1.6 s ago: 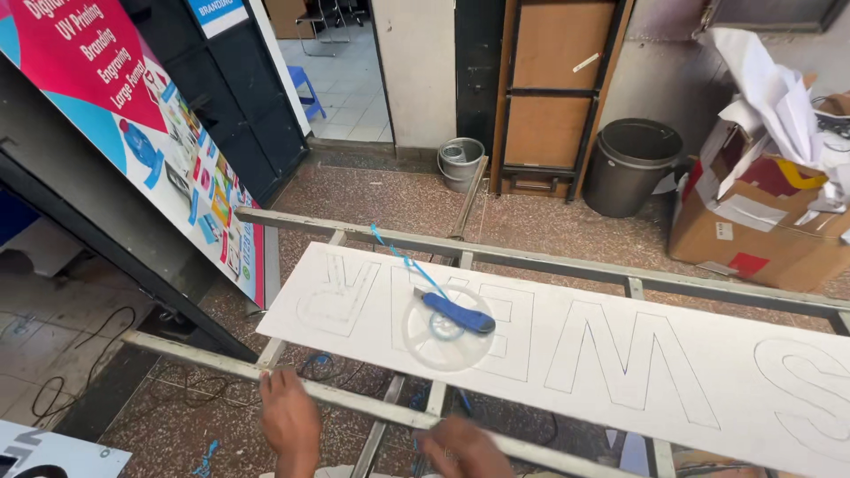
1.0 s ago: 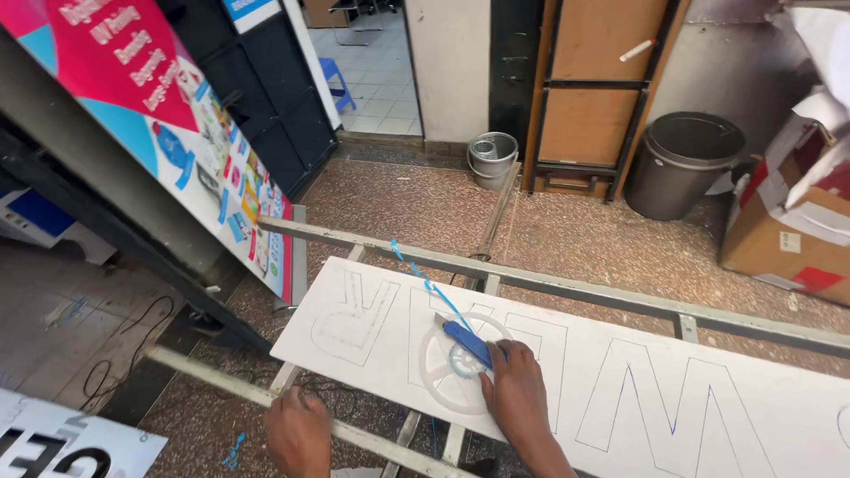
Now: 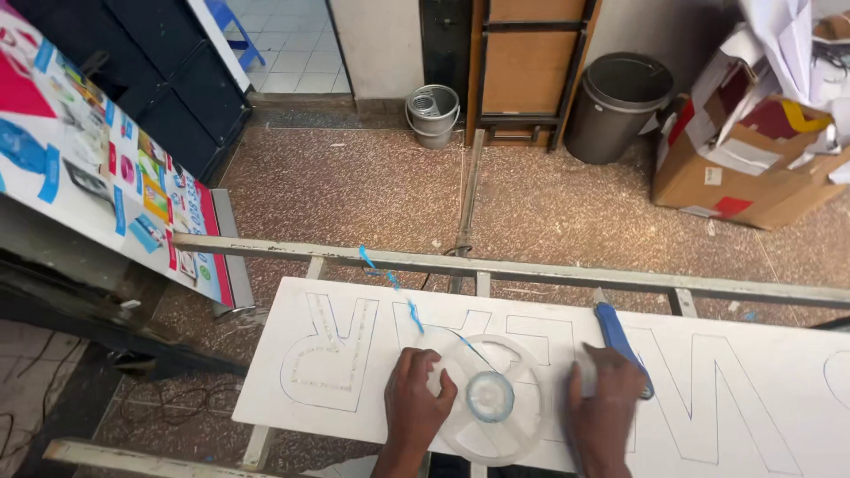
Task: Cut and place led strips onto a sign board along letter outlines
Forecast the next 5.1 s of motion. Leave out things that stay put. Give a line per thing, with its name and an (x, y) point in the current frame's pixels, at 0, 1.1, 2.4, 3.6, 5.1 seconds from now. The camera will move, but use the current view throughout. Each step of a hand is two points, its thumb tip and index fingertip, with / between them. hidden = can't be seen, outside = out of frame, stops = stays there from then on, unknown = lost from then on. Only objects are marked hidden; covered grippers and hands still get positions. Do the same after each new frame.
translucent LED strip reel: (489, 397) (585, 431) (584, 427) (572, 440) (572, 440)
twisted blue backing tape piece: (396, 287) (468, 317) (484, 312) stops
left hand: (441, 375)/(437, 361) (507, 400)/(520, 384) (510, 381)/(500, 364) (523, 385)/(533, 383) (511, 375)/(518, 376)
right hand: (576, 368)/(587, 345) (560, 380)/(546, 370) (520, 362)/(515, 336) (529, 356)/(524, 335) (525, 374)/(516, 367)

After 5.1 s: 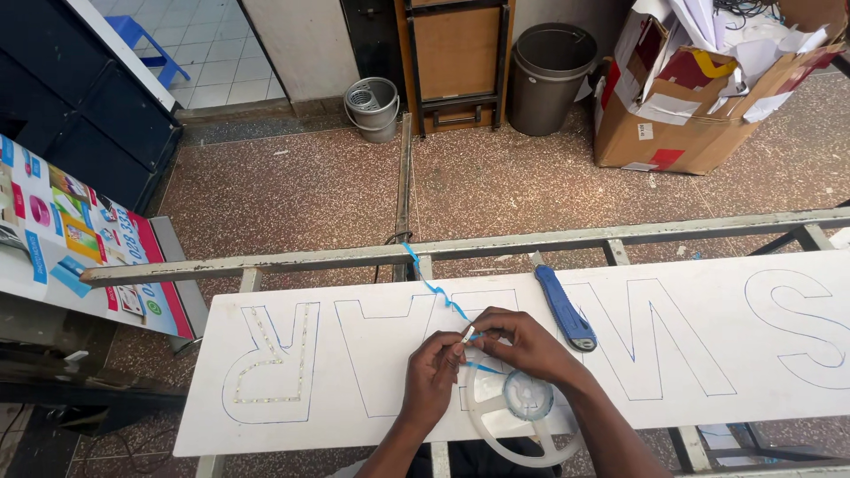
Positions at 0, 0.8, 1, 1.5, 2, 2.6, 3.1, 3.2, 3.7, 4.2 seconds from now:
translucent LED strip reel: (527, 397) (521, 397) (542, 422) (535, 413) (535, 411) (526, 399) (530, 399) (534, 400) (542, 409) (544, 414)
twisted blue backing tape piece: (436, 289) (429, 255) (555, 253) (592, 282) hidden hidden hidden hidden hidden hidden
left hand: (460, 346)/(468, 346) (485, 379)/(488, 390) (501, 392)/(500, 395) (472, 360)/(472, 361) (474, 358)/(471, 357) (466, 352)/(475, 333) (479, 353)/(485, 343) (480, 354)/(483, 347) (482, 361)/(480, 362) (471, 354)/(468, 355)
right hand: (473, 342)/(465, 337) (520, 294)/(520, 291) (609, 267)/(604, 258) (598, 282)/(604, 291) (488, 343)/(474, 326) (489, 340)/(490, 338) (492, 338)/(490, 334) (490, 339)/(488, 337) (486, 349)/(487, 350) (494, 341)/(494, 341)

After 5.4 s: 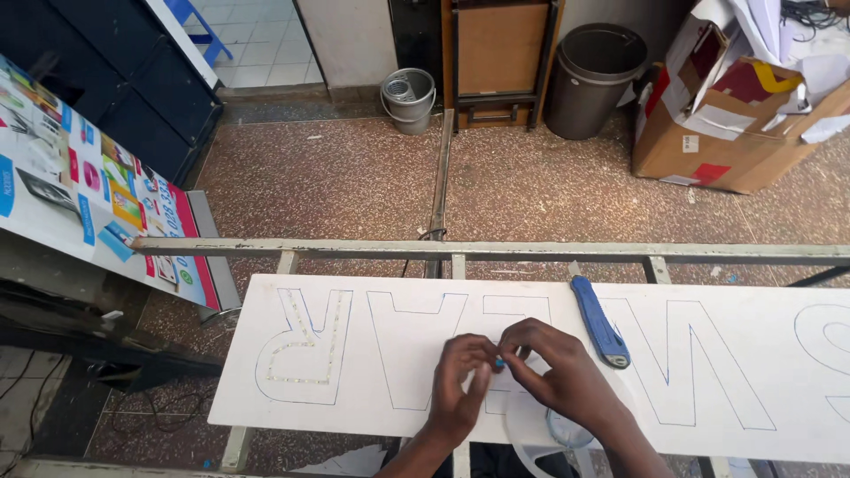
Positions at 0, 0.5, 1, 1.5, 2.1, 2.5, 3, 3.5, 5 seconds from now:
translucent LED strip reel: (562, 428) (527, 428) (488, 423) (467, 447) (430, 451) (438, 454) (442, 460) (442, 461) (439, 471)
left hand: (491, 366)/(487, 346) (482, 348)/(487, 354) (443, 341)/(451, 352) (416, 420)/(424, 433) (391, 444)/(396, 458) (391, 451)/(399, 465) (398, 458)/(404, 475) (398, 456)/(406, 472) (398, 464)/outside
right hand: (503, 355)/(504, 355) (510, 309)/(512, 310) (515, 268)/(517, 265) (472, 294)/(468, 292) (459, 300)/(458, 296) (460, 300)/(457, 295) (459, 300)/(457, 293) (458, 299)/(456, 292) (453, 305)/(446, 291)

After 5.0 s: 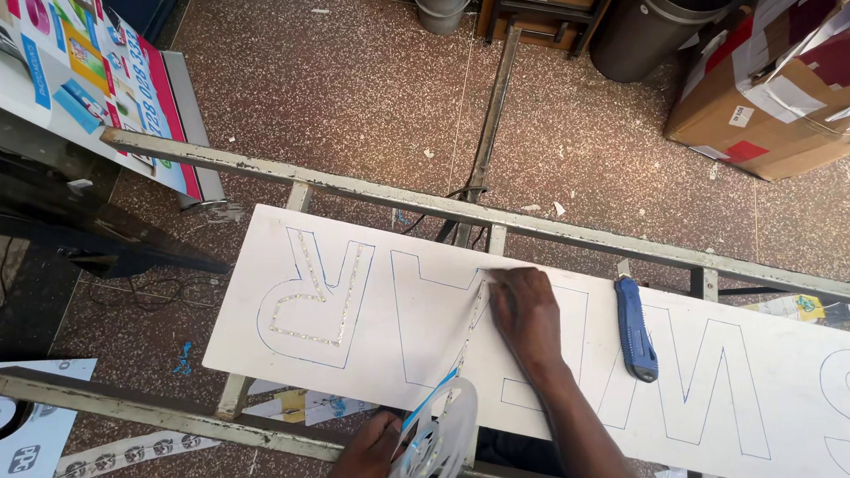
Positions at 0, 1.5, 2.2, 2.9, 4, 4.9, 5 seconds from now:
translucent LED strip reel: (440, 433) (457, 442) (459, 446) (458, 447) (435, 444) (446, 434) (446, 423)
left hand: (400, 421)/(406, 435) (419, 433)/(421, 447) (421, 434)/(421, 448) (422, 433)/(421, 448) (401, 434)/(403, 449) (416, 454)/(395, 455) (419, 449)/(399, 420)
right hand: (493, 289)/(489, 272) (492, 285)/(488, 274) (489, 289)/(485, 275) (491, 291)/(488, 280) (497, 319)/(482, 285) (488, 340)/(468, 306) (491, 341)/(468, 306)

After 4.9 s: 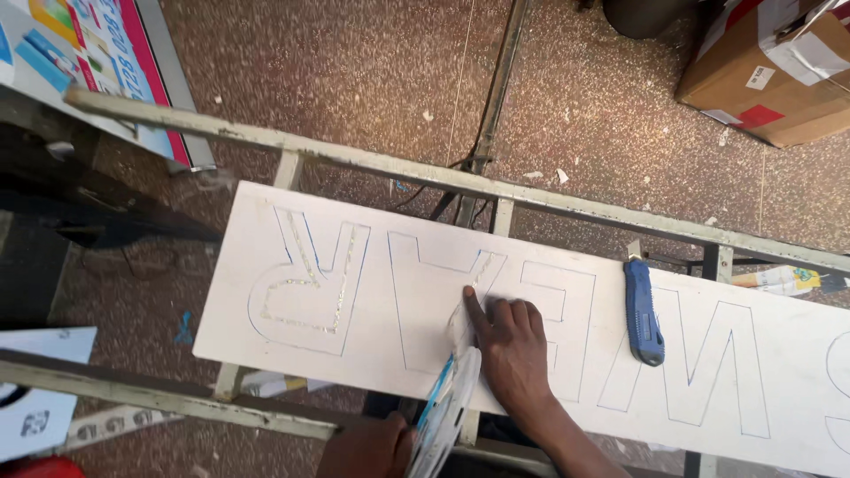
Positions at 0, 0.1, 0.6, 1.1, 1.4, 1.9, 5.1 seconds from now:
translucent LED strip reel: (445, 416) (445, 405) (494, 405) (486, 389) (432, 400) (423, 431) hidden
left hand: (415, 435)/(393, 436) (418, 431)/(397, 401) (471, 430)/(473, 365) (459, 426)/(469, 344) (423, 445)/(444, 370) (385, 460)/(428, 405) unknown
right hand: (490, 327)/(469, 292) (492, 327)/(469, 291) (483, 332)/(471, 290) (470, 335)/(471, 289) (486, 326)/(473, 293) (440, 330)/(473, 292) (456, 341)/(462, 305)

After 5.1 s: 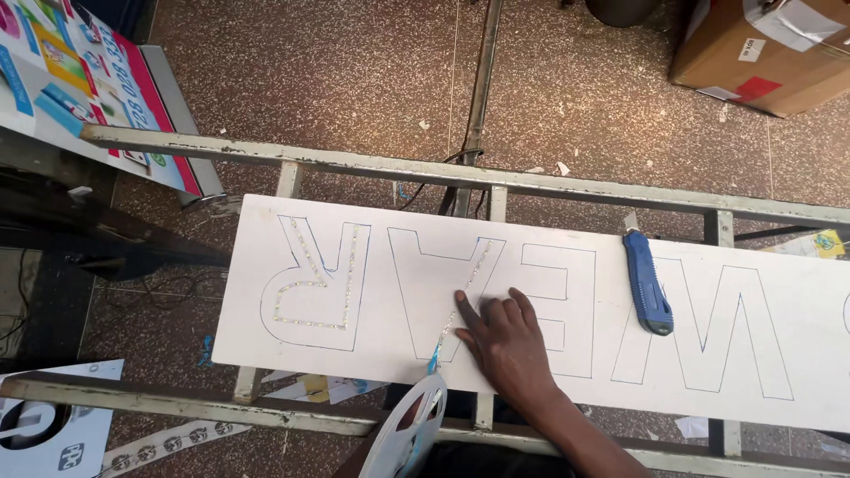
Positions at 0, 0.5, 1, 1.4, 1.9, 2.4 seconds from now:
translucent LED strip reel: hidden hidden (376, 444) (370, 432) (374, 338) (390, 278)
right hand: (456, 329)/(458, 293) (480, 324)/(460, 293) (428, 394)/(416, 359) (419, 385)/(416, 380) (434, 344)/(430, 339) (436, 320)/(434, 313)

